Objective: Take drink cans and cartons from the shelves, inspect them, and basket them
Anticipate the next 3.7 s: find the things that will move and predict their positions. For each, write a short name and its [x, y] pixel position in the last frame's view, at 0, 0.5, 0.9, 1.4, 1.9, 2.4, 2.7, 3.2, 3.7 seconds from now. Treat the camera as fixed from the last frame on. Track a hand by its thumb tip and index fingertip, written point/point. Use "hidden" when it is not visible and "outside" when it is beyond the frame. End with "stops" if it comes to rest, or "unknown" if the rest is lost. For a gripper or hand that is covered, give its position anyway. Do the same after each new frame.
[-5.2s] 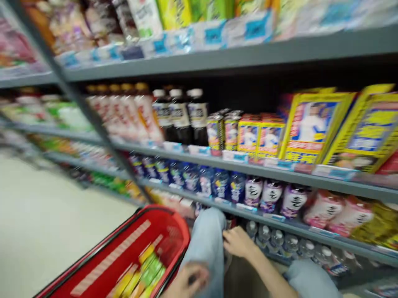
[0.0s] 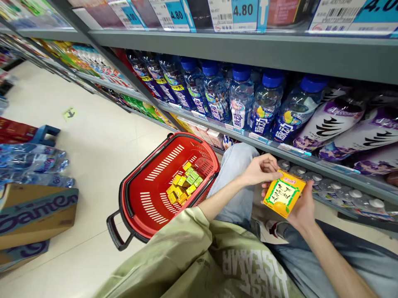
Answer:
yellow drink carton: [284, 194] [282, 192] [282, 191] [278, 189] [279, 188] [278, 188] [278, 189] [278, 195] [280, 202]
left hand: [285, 179]/[276, 169] [277, 171]/[282, 170] [272, 172]/[276, 171] [271, 172]/[276, 173] [273, 171]/[274, 174] [273, 171]/[273, 174] [272, 172]/[273, 175] [269, 174]/[273, 175] [266, 185]/[280, 175]
right hand: [308, 178]/[277, 175] [299, 180]/[274, 179] [296, 176]/[271, 178] [291, 175]/[269, 178] [291, 175]/[271, 177] [289, 174]/[272, 175] [290, 175]/[272, 175] [290, 179]/[267, 179] [293, 183]/[265, 188]

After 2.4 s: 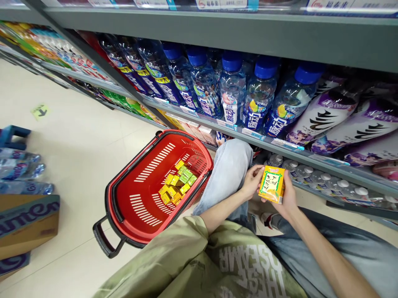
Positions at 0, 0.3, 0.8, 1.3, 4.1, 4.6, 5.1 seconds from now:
yellow drink carton: [272, 184] [272, 185] [273, 191] [274, 198] [261, 182] [266, 183] [272, 183]
left hand: [266, 168]/[267, 170] [266, 168]/[266, 171] [263, 171]/[267, 171] [261, 182]/[273, 171] [254, 169]/[260, 166] unknown
right hand: [283, 170]/[266, 171] [283, 171]/[266, 171] [283, 175]/[261, 175] [286, 179]/[259, 185] [275, 169]/[257, 168] [276, 169]/[260, 170] [277, 170]/[261, 173]

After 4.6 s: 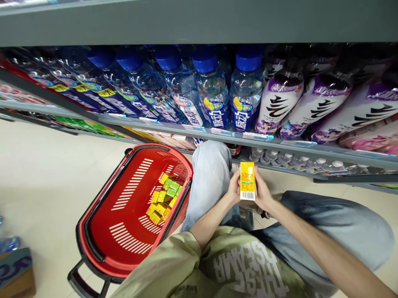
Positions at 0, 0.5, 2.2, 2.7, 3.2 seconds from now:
yellow drink carton: [248, 180] [253, 180] [244, 178] [253, 183] [255, 183]
right hand: [253, 164]/[240, 169] [255, 165]/[241, 171] [244, 161]/[232, 170] [251, 168]/[242, 172] [259, 166]/[247, 172]

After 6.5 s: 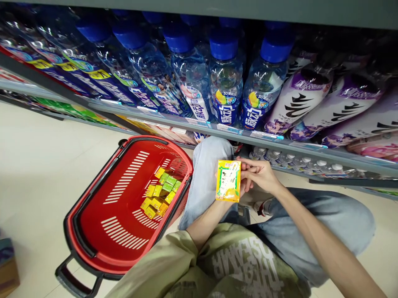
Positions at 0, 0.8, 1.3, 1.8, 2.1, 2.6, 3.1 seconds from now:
yellow drink carton: [228, 180] [239, 178] [248, 180] [249, 181] [248, 180] [252, 181] [257, 173]
right hand: [239, 175]/[234, 159] [241, 168]/[237, 158] [251, 166]/[244, 159] [246, 174]/[245, 162] [245, 174]/[244, 162] [248, 171]/[249, 164] unknown

